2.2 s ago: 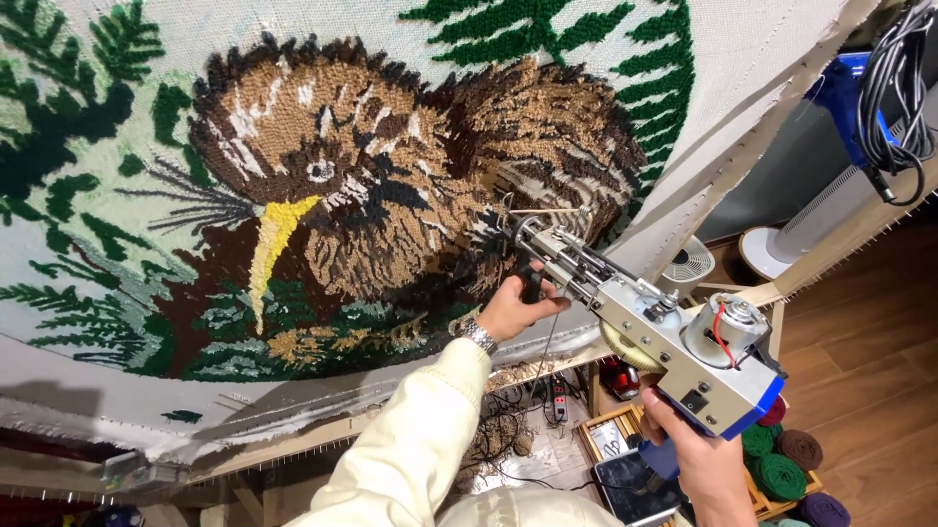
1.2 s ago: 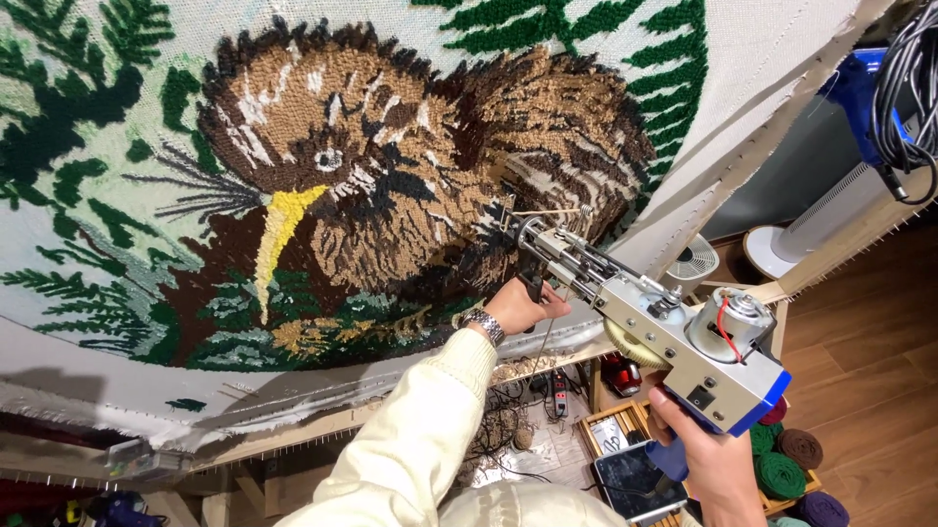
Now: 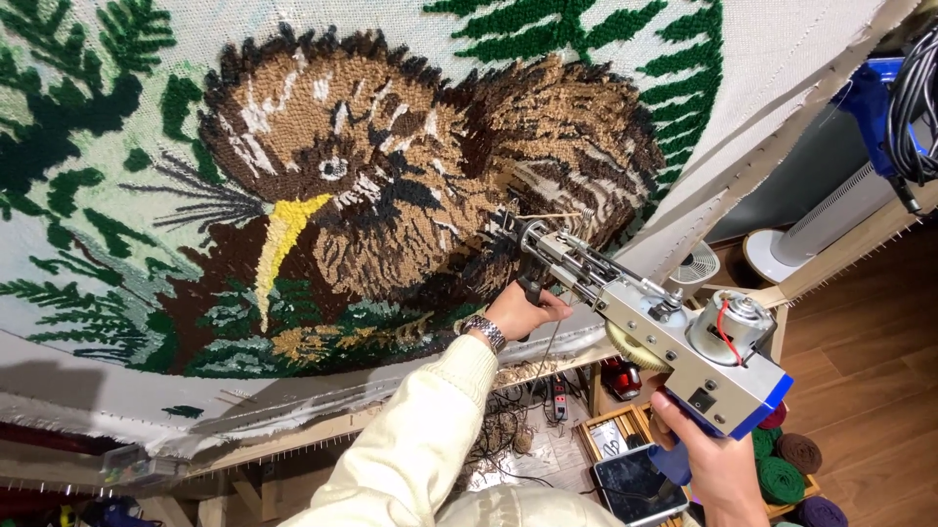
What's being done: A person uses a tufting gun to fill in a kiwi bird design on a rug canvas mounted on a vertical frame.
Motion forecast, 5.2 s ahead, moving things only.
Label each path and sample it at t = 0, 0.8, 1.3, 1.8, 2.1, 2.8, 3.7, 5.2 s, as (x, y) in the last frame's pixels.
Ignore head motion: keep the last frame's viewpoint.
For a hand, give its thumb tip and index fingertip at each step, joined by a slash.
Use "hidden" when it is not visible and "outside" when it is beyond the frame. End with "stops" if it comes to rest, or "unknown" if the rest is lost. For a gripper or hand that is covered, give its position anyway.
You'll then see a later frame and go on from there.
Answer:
silver and blue tufting gun: (673, 340) (667, 340) (646, 325) (616, 306) (590, 307) (583, 313) (592, 315) (648, 332)
left hand: (569, 312)/(563, 315) (566, 315)/(553, 321) (565, 311)/(559, 291) (550, 279)/(543, 273) (528, 261)/(523, 264) (500, 251)/(462, 249) (518, 255)/(513, 246) (572, 300)/(563, 300)
right hand: (660, 394)/(667, 371) (654, 394)/(663, 374) (634, 380)/(644, 367) (594, 364)/(612, 356) (568, 361)/(573, 350) (559, 374)/(578, 345) (570, 373)/(577, 351) (630, 390)/(640, 385)

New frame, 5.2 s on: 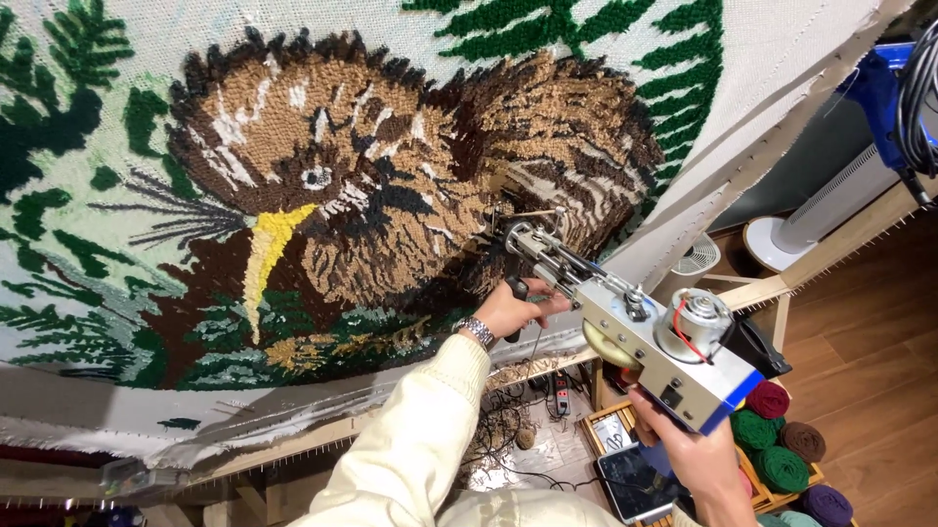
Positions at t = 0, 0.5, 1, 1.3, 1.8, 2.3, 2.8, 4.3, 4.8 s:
silver and blue tufting gun: (648, 335) (661, 343) (650, 325) (615, 307) (595, 294) (587, 297) (604, 310) (714, 355) (703, 354)
left hand: (569, 304)/(561, 302) (575, 315)/(562, 299) (570, 297)/(555, 288) (547, 276)/(549, 279) (536, 262)/(527, 261) (530, 260)/(521, 252) (535, 272)/(535, 256) (493, 226)/(478, 210) (475, 216)/(475, 211)
right hand: (631, 396)/(640, 390) (649, 397)/(652, 387) (640, 382)/(652, 384) (621, 371)/(639, 318) (625, 374)/(641, 373) (625, 372)/(636, 363) (601, 379)/(618, 334) (695, 410)/(705, 404) (687, 410)/(690, 401)

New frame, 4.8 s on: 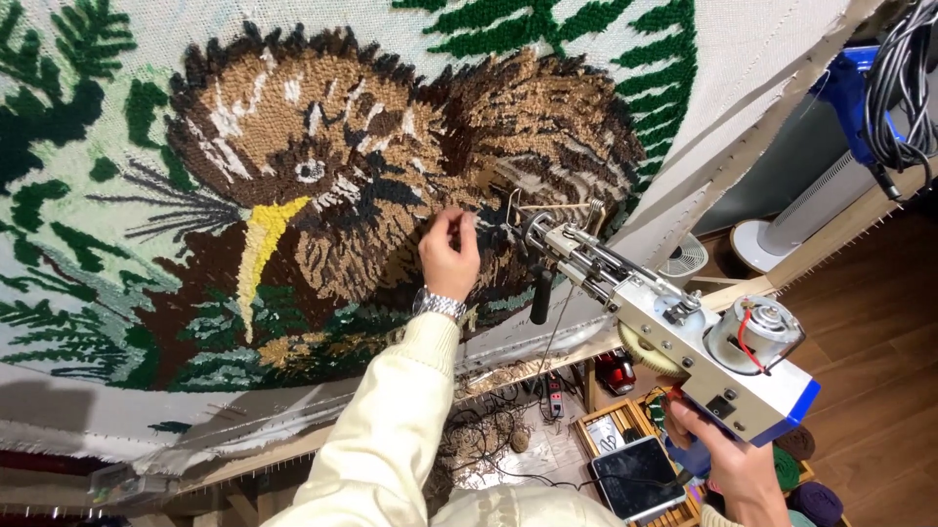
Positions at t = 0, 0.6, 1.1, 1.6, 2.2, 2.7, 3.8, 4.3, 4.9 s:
silver and blue tufting gun: (689, 346) (670, 330) (662, 324) (652, 323) (632, 309) (576, 318) (603, 319) (665, 354) (637, 334)
left hand: (467, 217)/(467, 212) (568, 294)/(572, 299) (565, 294)/(561, 297) (544, 315)/(540, 318) (543, 298)/(536, 300) (508, 256)/(479, 272) (530, 269)/(530, 259) (573, 300)/(568, 304) (559, 302)/(555, 293)
right hand: (675, 400)/(678, 392) (659, 392)/(664, 371) (655, 386)/(659, 367) (646, 385)/(647, 367) (616, 370)/(621, 353) (566, 392)/(588, 361) (583, 378)/(590, 369) (649, 414)/(651, 398) (624, 398)/(632, 379)

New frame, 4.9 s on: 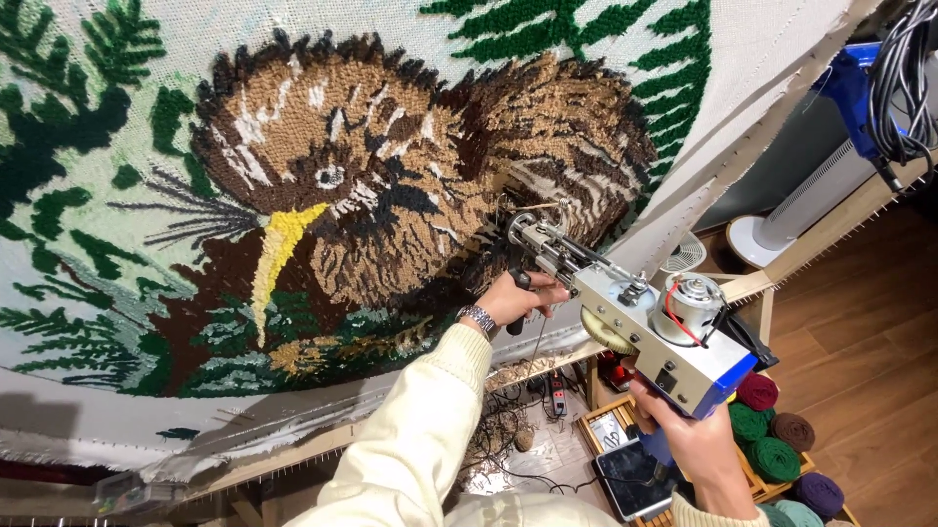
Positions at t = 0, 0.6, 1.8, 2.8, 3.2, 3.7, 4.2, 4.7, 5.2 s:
silver and blue tufting gun: (645, 324) (614, 298) (620, 299) (647, 319) (639, 311) (607, 294) (612, 293) (667, 315) (651, 322)
left hand: (566, 294)/(560, 286) (549, 269)/(546, 265) (545, 261)/(534, 249) (569, 298)/(565, 287) (565, 287)/(554, 275) (545, 258)/(539, 272) (544, 253)/(538, 263) (574, 275)/(571, 284) (577, 300)/(567, 292)
right hand: (634, 386)/(640, 368) (606, 360)/(620, 338) (610, 364)/(619, 349) (649, 390)/(654, 368) (643, 381)/(647, 359) (613, 361)/(631, 329) (613, 360)/(622, 351) (666, 384)/(663, 361) (656, 395)/(657, 380)

